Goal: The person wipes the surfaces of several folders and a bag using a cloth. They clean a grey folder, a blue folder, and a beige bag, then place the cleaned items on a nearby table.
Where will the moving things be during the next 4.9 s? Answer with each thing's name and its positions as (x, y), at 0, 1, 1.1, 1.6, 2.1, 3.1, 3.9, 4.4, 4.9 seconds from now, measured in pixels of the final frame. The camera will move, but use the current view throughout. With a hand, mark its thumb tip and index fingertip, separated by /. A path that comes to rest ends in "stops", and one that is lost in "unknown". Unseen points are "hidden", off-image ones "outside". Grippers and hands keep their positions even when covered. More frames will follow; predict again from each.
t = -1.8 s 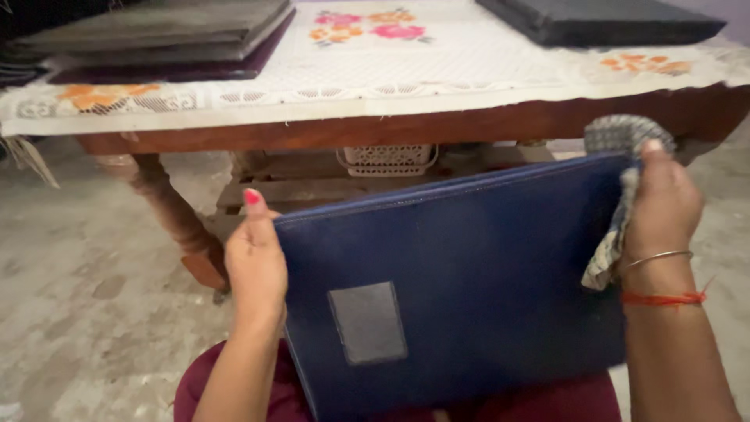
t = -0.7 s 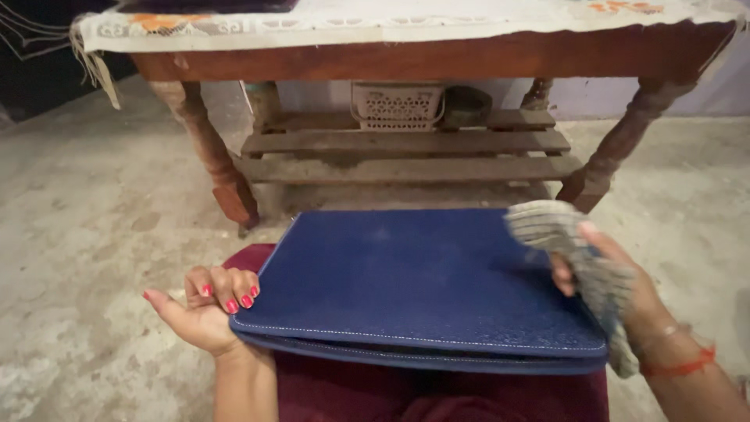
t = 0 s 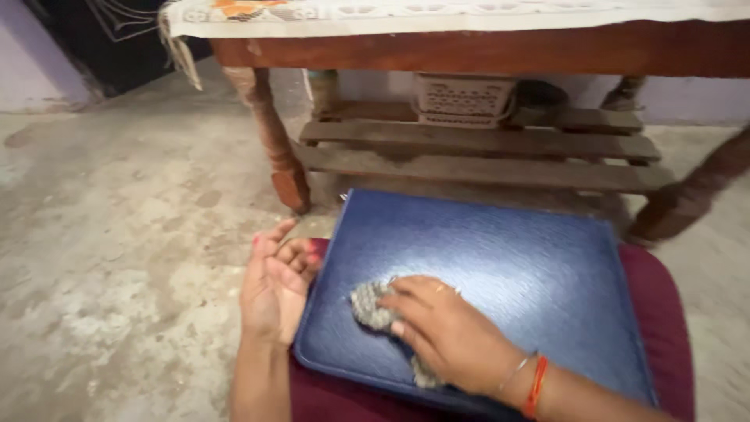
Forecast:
blue zippered folder: (475, 295) (460, 265) (455, 260) (445, 245) (444, 250) (461, 256) (465, 268) (465, 271) (469, 273)
checked cleaning cloth: (387, 314) (344, 303) (344, 300) (339, 258) (340, 251) (494, 221) (476, 239) (395, 231) (472, 245)
left hand: (254, 236)/(291, 221) (319, 165)/(369, 181) (314, 166)/(367, 181) (310, 170)/(366, 186) (306, 168)/(371, 182) (366, 191)/(366, 187) (367, 193)/(369, 189) (359, 191)/(367, 190) (365, 194)/(369, 191)
right hand: (398, 331)/(385, 303) (337, 333)/(309, 324) (344, 329)/(319, 321) (356, 269)/(332, 256) (342, 256)/(336, 253) (482, 186)/(478, 168) (460, 197)/(463, 192) (364, 186)/(367, 184) (439, 192)/(449, 201)

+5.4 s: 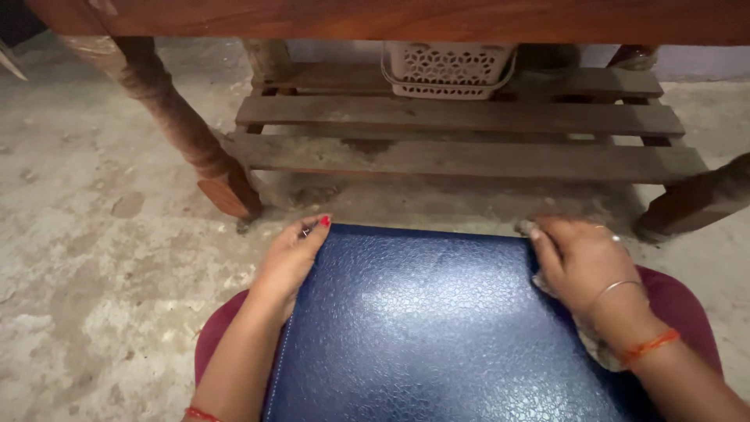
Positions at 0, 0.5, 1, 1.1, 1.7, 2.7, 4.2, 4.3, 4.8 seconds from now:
blue zippered folder: (457, 334) (474, 339) (472, 342) (471, 341) (472, 341) (465, 342) (468, 335) (466, 335) (461, 335)
checked cleaning cloth: (568, 305) (428, 328) (597, 310) (590, 320) (468, 410) (562, 263) (449, 298) (493, 296) (532, 299)
left hand: (324, 224)/(329, 221) (324, 226)/(316, 225) (324, 225)/(310, 227) (325, 223)/(310, 229) (324, 222)/(313, 226) (317, 225)/(308, 232) (319, 224)/(311, 237) (320, 223)/(312, 236) (309, 222)/(307, 237)
right hand: (534, 233)/(538, 225) (423, 348)/(403, 302) (561, 245)/(551, 215) (542, 255)/(528, 220) outside (557, 263)/(530, 227) (395, 226)/(403, 226) (439, 225)/(449, 228) (467, 221)/(491, 239)

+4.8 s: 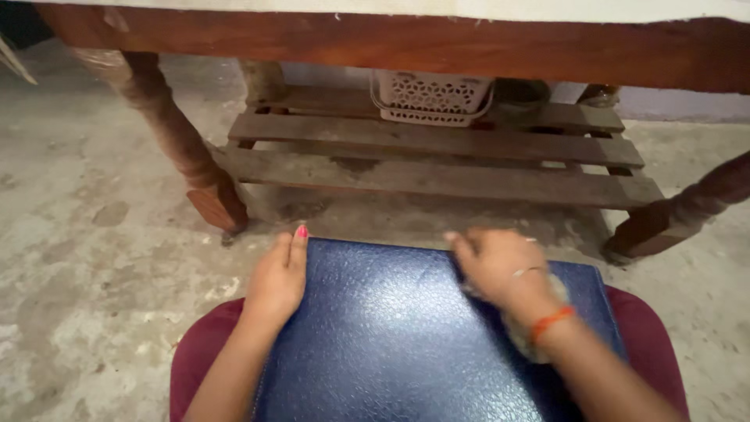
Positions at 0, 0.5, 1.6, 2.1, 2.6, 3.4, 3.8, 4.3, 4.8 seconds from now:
blue zippered folder: (443, 346) (445, 345) (449, 348) (427, 330) (397, 325) (442, 328) (438, 321) (428, 327) (437, 331)
checked cleaning cloth: (510, 311) (413, 301) (573, 304) (601, 315) (564, 306) (436, 250) (454, 243) (487, 267) (395, 292)
left hand: (301, 232)/(297, 247) (307, 235)/(298, 247) (433, 275)/(395, 254) (497, 273)/(432, 250) (434, 209)/(372, 228) (337, 224)/(352, 237) (333, 220)/(331, 223) (330, 219)/(331, 224) (326, 222)/(333, 230)
right hand: (451, 236)/(472, 254) (354, 237)/(370, 243) (542, 229)/(562, 249) (597, 242)/(600, 240) (545, 232)/(557, 218) (383, 236)/(394, 214) (368, 214)/(382, 218) (434, 215)/(441, 211) (368, 288)/(366, 251)

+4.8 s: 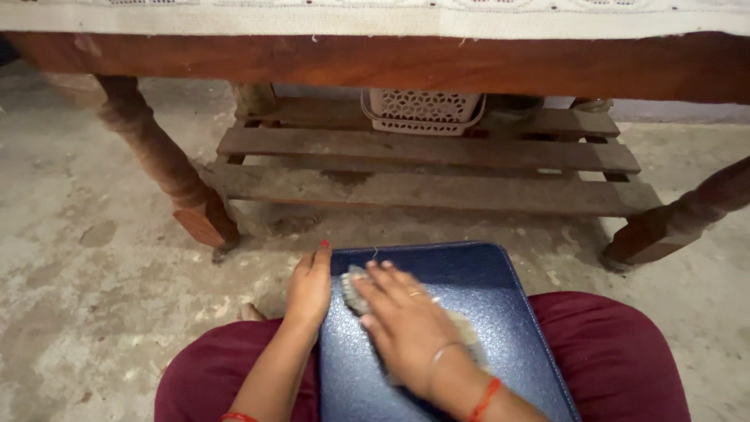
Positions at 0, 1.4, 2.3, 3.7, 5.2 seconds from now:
blue zippered folder: (443, 358) (462, 391) (471, 409) (454, 415) (455, 383)
checked cleaning cloth: (398, 322) (373, 414) outside (519, 378) (513, 248)
left hand: (323, 246)/(330, 252) (328, 249)/(331, 261) (326, 252)/(322, 259) (321, 248)/(319, 256) (236, 314)/(245, 333)
right hand: (369, 319)/(366, 278) outside outside (468, 401)/(432, 365) (455, 218)/(454, 183)

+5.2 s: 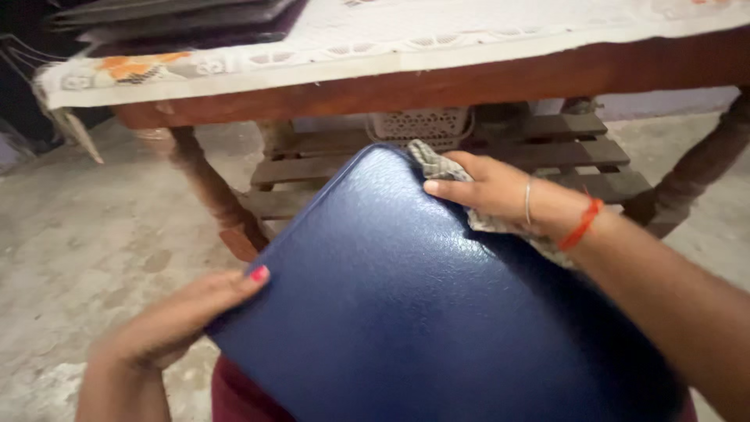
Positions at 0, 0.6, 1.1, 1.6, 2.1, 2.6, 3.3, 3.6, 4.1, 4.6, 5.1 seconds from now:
blue zippered folder: (439, 322) (434, 334) (444, 344) (462, 353) (460, 362) (460, 356) (448, 357) (463, 329) (545, 172) outside outside
checked cleaning cloth: (480, 211) (422, 272) (488, 293) (538, 302) (541, 304) (633, 292) (495, 292) (586, 256) hidden outside outside
left hand: (264, 271)/(273, 295) (361, 280)/(358, 261) (363, 285)/(356, 270) (365, 282)/(357, 266) (364, 282)/(358, 270) (358, 278)/(354, 266) (343, 283)/(336, 270) (317, 243)/(317, 236) (77, 25)/(80, 19) (268, 152)/(239, 159) outside
right hand: (427, 188)/(432, 166) (378, 257)/(377, 241) (435, 269)/(434, 274) (469, 269)/(477, 279) (483, 270)/(495, 288) (597, 250)/(599, 261) (421, 299)/(437, 278) (434, 277)/(476, 252) outside unknown

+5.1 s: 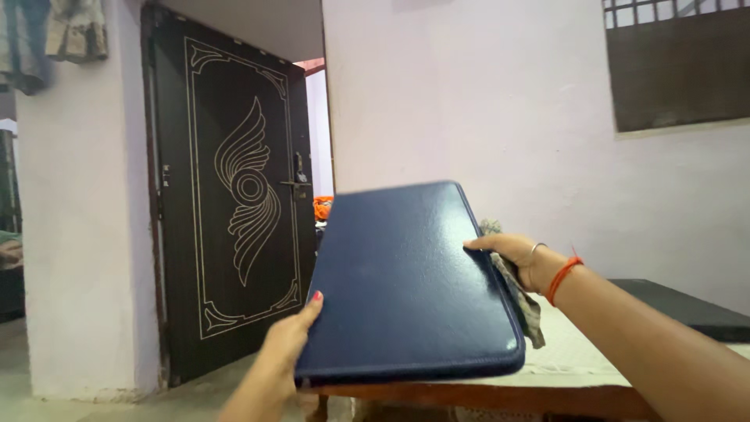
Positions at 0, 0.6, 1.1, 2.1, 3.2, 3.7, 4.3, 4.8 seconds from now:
blue zippered folder: (404, 279) (382, 289) (370, 298) (362, 295) hidden hidden hidden hidden
checked cleaning cloth: (513, 287) (459, 304) (441, 320) (418, 308) outside outside hidden outside
left hand: (317, 298)/(331, 320) (312, 291)/(313, 304) (314, 294)/(309, 307) (347, 290)/(336, 288) outside outside outside outside
right hand: (468, 243)/(472, 260) (433, 272)/(440, 285) (417, 287)/(428, 297) (388, 292)/(388, 284) outside outside unknown

